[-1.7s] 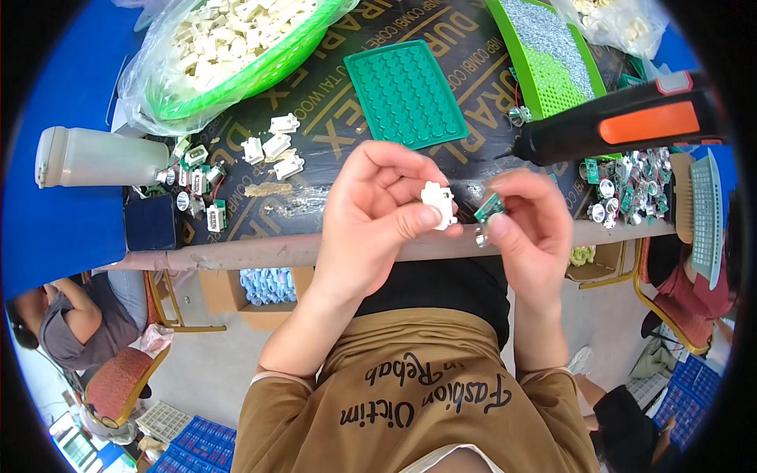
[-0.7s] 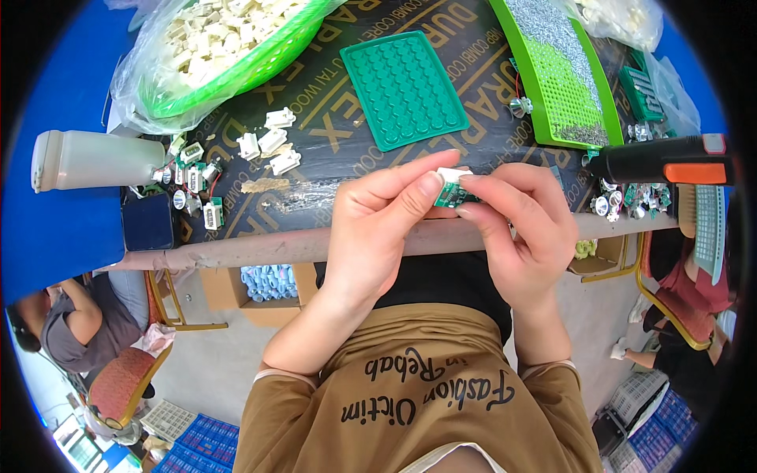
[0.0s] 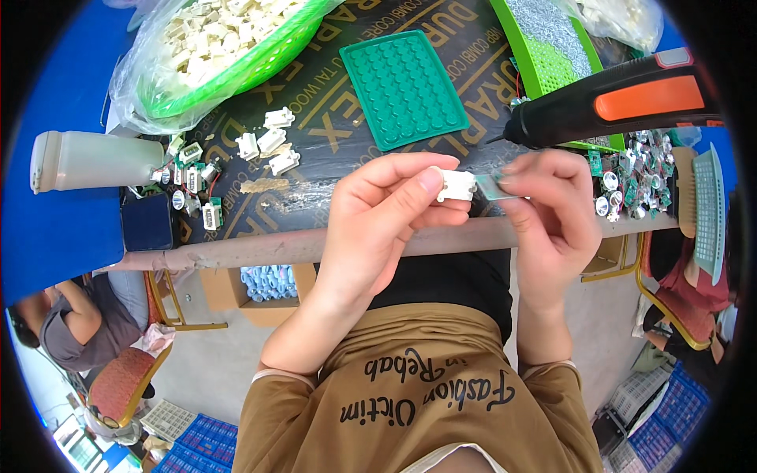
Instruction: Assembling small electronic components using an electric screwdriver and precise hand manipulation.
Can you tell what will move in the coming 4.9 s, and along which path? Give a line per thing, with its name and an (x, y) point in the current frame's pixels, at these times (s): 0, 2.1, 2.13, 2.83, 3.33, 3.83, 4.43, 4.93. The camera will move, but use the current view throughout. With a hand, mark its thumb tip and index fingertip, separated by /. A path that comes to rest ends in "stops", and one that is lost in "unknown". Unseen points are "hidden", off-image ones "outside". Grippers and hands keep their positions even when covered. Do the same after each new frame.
white plastic battery housing: (455, 186) (429, 183) (429, 182) (438, 207) (436, 205) (435, 205) (445, 199) (438, 188)
green circuit board with wired LED: (493, 188) (443, 188) (444, 188) (455, 220) (456, 218) (456, 218) (457, 209) (455, 196)
left hand: (431, 175)/(451, 159) (438, 192)/(431, 157) (438, 193)/(426, 154) (450, 230)/(395, 155) (447, 228)/(387, 154) (447, 229)/(384, 152) (455, 220)/(402, 149) (450, 202)/(404, 140)
right hand: (501, 197)/(511, 169) (467, 206)/(470, 178) (467, 209)/(468, 179) (471, 234)/(466, 192) (469, 233)/(466, 190) (467, 235)/(464, 190) (475, 210)/(470, 183) (471, 213)/(464, 179)

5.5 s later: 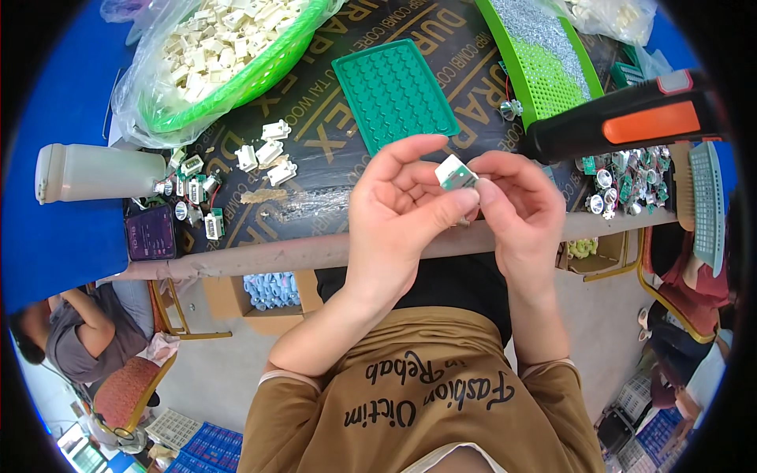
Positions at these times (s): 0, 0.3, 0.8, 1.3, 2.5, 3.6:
white plastic battery housing: (452, 171) (457, 167) (470, 148) (472, 153) (473, 161) (482, 162)
green circuit board with wired LED: (460, 180) (461, 176) (479, 161) (480, 166) (481, 168) (492, 167)
black and orange electric screwdriver: (625, 121) (625, 121) (662, 133) (638, 41) (640, 48) (632, 258)
left hand: (466, 197)/(442, 140) (465, 183)/(462, 159) (483, 162)/(479, 148) (483, 165)/(479, 152) (484, 173)/(482, 158) (494, 177)/(490, 160)
right hand: (477, 189)/(474, 163) (497, 195)/(502, 173) (641, 161)/(656, 82) (627, 3)/(624, 5) (653, 28)/(624, 17) (631, 433)/(695, 295)

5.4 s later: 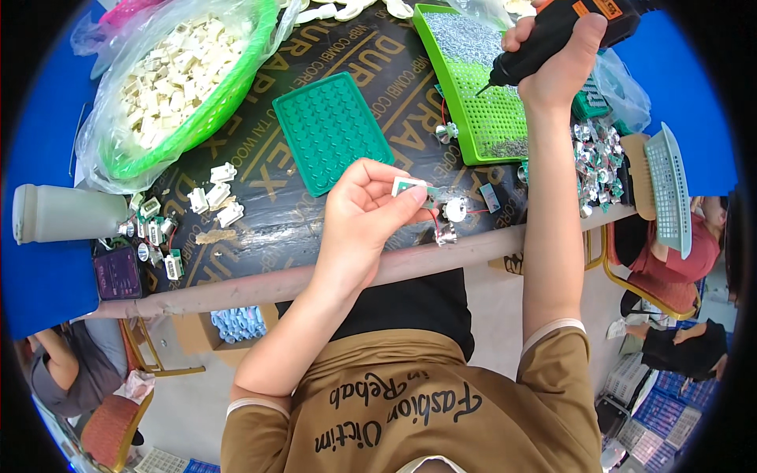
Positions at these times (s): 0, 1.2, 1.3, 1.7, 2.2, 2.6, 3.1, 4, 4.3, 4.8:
white plastic battery housing: (406, 186) (408, 191) (400, 195) (405, 196) (404, 197) (405, 197) (404, 198) (407, 195) (372, 220) (205, 217)
green circuit board with wired LED: (420, 190) (423, 188) (415, 191) (420, 193) (419, 193) (420, 193) (419, 193) (422, 192) (390, 222) (217, 221)
black and orange electric screwdriver: hidden (566, 277) (550, 275) (533, 260) (550, 261) (544, 264) (535, 264) (553, 267) (609, 181) (605, 168)
left hand: (417, 190)/(413, 178) (417, 193)/(424, 174) (417, 193)/(424, 176) (418, 199)/(425, 180) (418, 199)/(425, 180) (419, 198)/(427, 180) (417, 198)/(426, 179) (417, 196)/(425, 180) (375, 231)/(382, 192) (119, 224)/(110, 205)

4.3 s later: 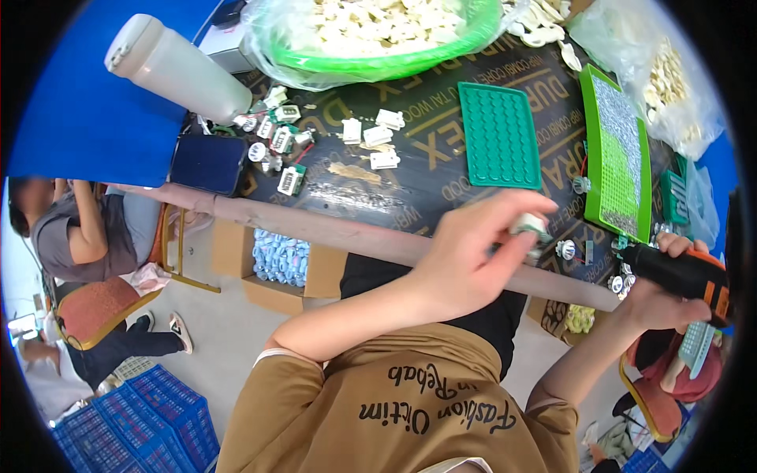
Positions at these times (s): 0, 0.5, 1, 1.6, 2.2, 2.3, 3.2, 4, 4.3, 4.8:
white plastic battery housing: (529, 226) (373, 147) (251, 109) stops
green circuit board with wired LED: (538, 234) (383, 156) (257, 116) stops
white plastic battery housing: (384, 160) (384, 160) (411, 176) (448, 201) (486, 205) (489, 204) (507, 230) (522, 212) (522, 208) (521, 219)
green circuit board with wired LED: (588, 251) (588, 251) (588, 251) (544, 247) (513, 242) (513, 244) (560, 261) (537, 221) (529, 214) (529, 219)
left hand: (525, 236)/(545, 208) (241, 111)/(241, 87) (379, 177)/(398, 158) (433, 181)/(451, 173) (472, 196)/(487, 187) (473, 197)/(489, 187) (508, 248)/(520, 209) (520, 216)/(532, 190) (515, 219)/(525, 196) (512, 216)/(528, 198)
right hand: (702, 328)/(698, 242) (689, 337)/(697, 325) (594, 267)/(598, 265) (546, 262)/(555, 241) (543, 274)/(543, 264) (538, 257)/(535, 242) (563, 262)/(564, 249) (544, 240)/(552, 222) (536, 231)/(547, 210) (543, 229)/(551, 207)

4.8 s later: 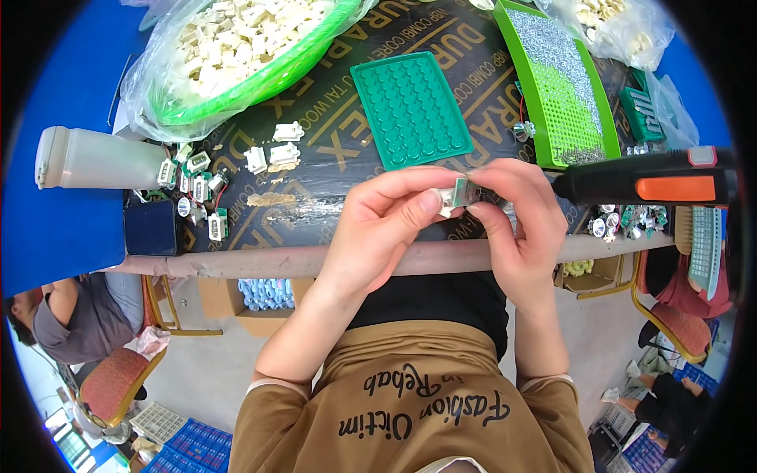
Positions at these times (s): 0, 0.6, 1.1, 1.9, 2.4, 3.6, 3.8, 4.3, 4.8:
black and orange electric screwdriver: (648, 180) (648, 180) (648, 180) (648, 180) (648, 180) (634, 62) (630, 60) (632, 63) (675, 118)
white plastic battery housing: (446, 199) (438, 194) (437, 190) (430, 179) (442, 176) (488, 195) (489, 194) (493, 194) (498, 193)
green circuit board with wired LED: (465, 192) (447, 199) (446, 194) (441, 183) (458, 179) (497, 201) (498, 200) (504, 199) (511, 198)
left hand: (433, 199)/(451, 170) (421, 187)/(445, 171) (422, 181)/(443, 164) (440, 193)/(441, 156) (456, 184)/(458, 157) (499, 205)/(501, 181) (498, 204)/(501, 180) unknown
right hand: (483, 199)/(481, 173) (471, 209)/(469, 183) (468, 206)/(468, 182) (466, 197)/(465, 173) (601, 238)/(655, 225) (654, 42)/(610, 25) (647, 39)/(606, 28) (652, 42)/(609, 32) unknown

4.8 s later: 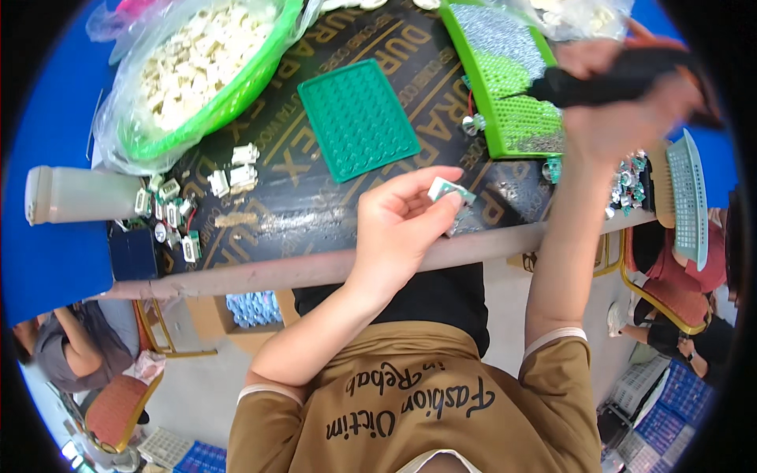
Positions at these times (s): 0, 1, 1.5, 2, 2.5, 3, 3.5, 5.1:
black and orange electric screwdriver: (621, 78) (587, 270) (584, 272) (587, 273) (619, 61) (582, 39) (595, 51) hidden
left hand: (455, 199)/(454, 170) (454, 199)/(454, 176) (449, 198)/(450, 177) (450, 201)/(452, 178) (447, 195)/(452, 164) (459, 205)/(462, 181) (459, 207)/(463, 183) (457, 210)/(456, 188)
right hand: (687, 107)/(638, 45) (608, 454)/(660, 278) (606, 436)/(644, 306) (614, 438)/(667, 296) (680, 109)/(588, 21) (637, 54)/(596, 10) (666, 90)/(603, 22) unknown

